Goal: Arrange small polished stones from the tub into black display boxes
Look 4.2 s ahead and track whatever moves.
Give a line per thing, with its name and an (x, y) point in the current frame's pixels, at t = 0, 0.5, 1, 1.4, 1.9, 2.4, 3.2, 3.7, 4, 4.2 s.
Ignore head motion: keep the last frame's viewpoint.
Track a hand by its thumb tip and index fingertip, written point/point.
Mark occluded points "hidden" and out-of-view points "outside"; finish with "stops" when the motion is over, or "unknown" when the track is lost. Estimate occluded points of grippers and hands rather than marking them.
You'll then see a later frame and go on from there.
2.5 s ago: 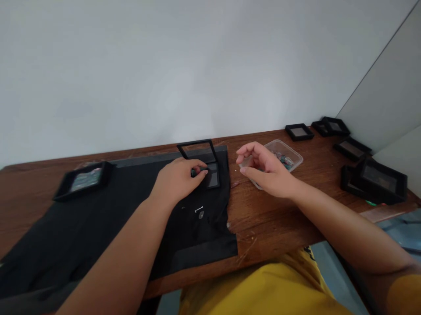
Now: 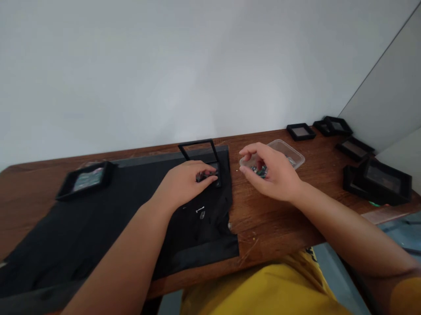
gray-green polished stone: hidden hidden hidden hidden hidden (259, 165) (238, 168) (233, 181) (232, 183) (231, 184)
left hand: (215, 175)/(214, 174) (214, 174)/(213, 169) (212, 175)/(214, 167) (211, 175)/(211, 170) (205, 176)/(201, 166) (201, 176)/(195, 172) (207, 171)/(204, 168) (239, 192)/(237, 186) (235, 184)/(234, 187) (238, 187)/(234, 187)
right hand: (244, 168)/(241, 155) (254, 153)/(254, 144) (261, 168)/(259, 156) (265, 175)/(259, 167) (269, 173)/(259, 169) (265, 166)/(256, 165) (246, 165)/(235, 170) (238, 180)/(235, 184) (237, 183)/(232, 188) (237, 185)/(231, 189)

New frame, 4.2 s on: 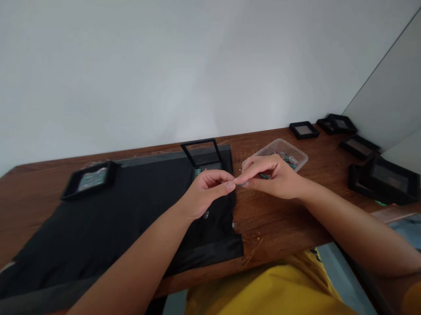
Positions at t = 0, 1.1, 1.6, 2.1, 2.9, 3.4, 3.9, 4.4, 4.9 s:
left hand: (243, 186)/(238, 187) (243, 194)/(236, 196) (247, 198)/(235, 203) (237, 189)/(232, 198) (236, 186)/(233, 193) (236, 187)/(232, 197) (236, 183)/(219, 196) (233, 183)/(231, 191) (238, 184)/(229, 202)
right hand: (242, 185)/(236, 188) (235, 185)/(234, 184) (238, 192)/(235, 190) (235, 189)/(233, 186) (237, 183)/(235, 185) (237, 185)/(228, 181) (235, 186)/(228, 178) (235, 187)/(225, 178) (241, 186)/(224, 186)

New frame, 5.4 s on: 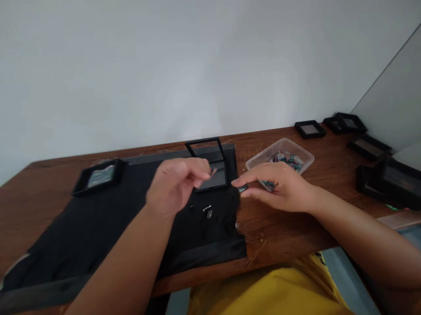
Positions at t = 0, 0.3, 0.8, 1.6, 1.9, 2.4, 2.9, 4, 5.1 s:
gray-green polished stone: (242, 188) hidden hidden hidden hidden (217, 163) (218, 169) (221, 171) (221, 172)
left hand: (199, 167)/(211, 181) (220, 167)/(221, 173) (273, 243)/(274, 228) (247, 201)/(251, 199) (243, 189)/(248, 192) (216, 163)/(217, 163) (213, 169)/(220, 168) (216, 169)/(221, 173) (216, 171)/(222, 172)
right hand: (242, 195)/(234, 191) (243, 185)/(239, 191) (256, 161)/(251, 148) (252, 168)/(247, 157) (249, 171)/(245, 164) (249, 173)/(244, 168) (249, 173)/(245, 168) (247, 175)/(242, 169) (246, 177)/(241, 169)

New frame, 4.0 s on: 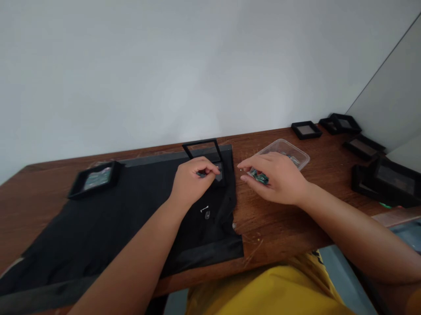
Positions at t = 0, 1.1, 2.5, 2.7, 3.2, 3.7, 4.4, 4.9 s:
left hand: (213, 170)/(218, 174) (213, 172)/(219, 173) (217, 172)/(217, 174) (217, 171)/(217, 173) (214, 172)/(212, 168) (211, 173)/(213, 174) (208, 173)/(208, 165) (188, 153)/(177, 164)
right hand: (243, 176)/(238, 169) (242, 178)/(237, 170) (241, 184)/(237, 175) (241, 183)/(237, 175) (241, 184)/(238, 179) (242, 183)/(239, 179) (242, 183)/(240, 180) (235, 198)/(233, 179)

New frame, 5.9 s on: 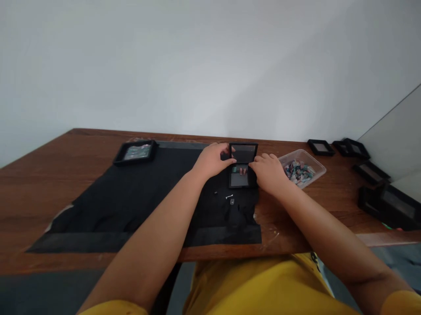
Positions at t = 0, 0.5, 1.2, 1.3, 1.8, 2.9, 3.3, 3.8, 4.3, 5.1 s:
left hand: (233, 160)/(233, 154) (234, 161)/(234, 155) (234, 161)/(235, 155) (234, 161)/(235, 155) (234, 161)/(235, 155) (234, 162)/(236, 153) (233, 163)/(233, 152) (229, 161)/(224, 139) (229, 161)/(228, 151) (228, 161)/(229, 147)
right hand: (256, 169)/(252, 171) (257, 173)/(257, 175) (253, 174)/(252, 173) (254, 173)/(251, 173) (249, 177)/(245, 170) (254, 173)/(248, 168) (252, 173)/(245, 169) (231, 197)/(228, 187) (227, 207)/(228, 204) (233, 197)/(234, 193)

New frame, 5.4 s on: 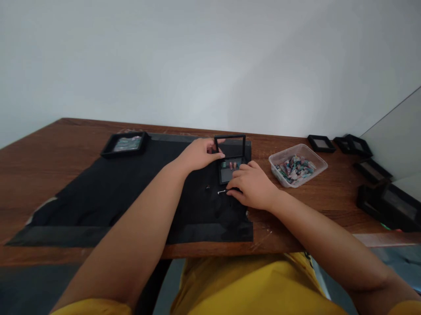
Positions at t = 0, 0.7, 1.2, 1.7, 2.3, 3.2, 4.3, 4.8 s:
dark gray polished stone: (227, 190) (236, 159) (240, 158) (241, 167) (242, 165) (238, 172) (241, 166) hidden
left hand: (223, 156)/(225, 145) (223, 155)/(221, 156) (223, 155)/(223, 152) (222, 155)/(225, 145) stops
right hand: (227, 192)/(230, 192) (236, 158)/(232, 160) (241, 160)/(239, 161) (244, 169)/(239, 170) (244, 165)/(241, 167) (240, 171)/(241, 169) (243, 168)/(242, 163) (242, 166)/(242, 157)

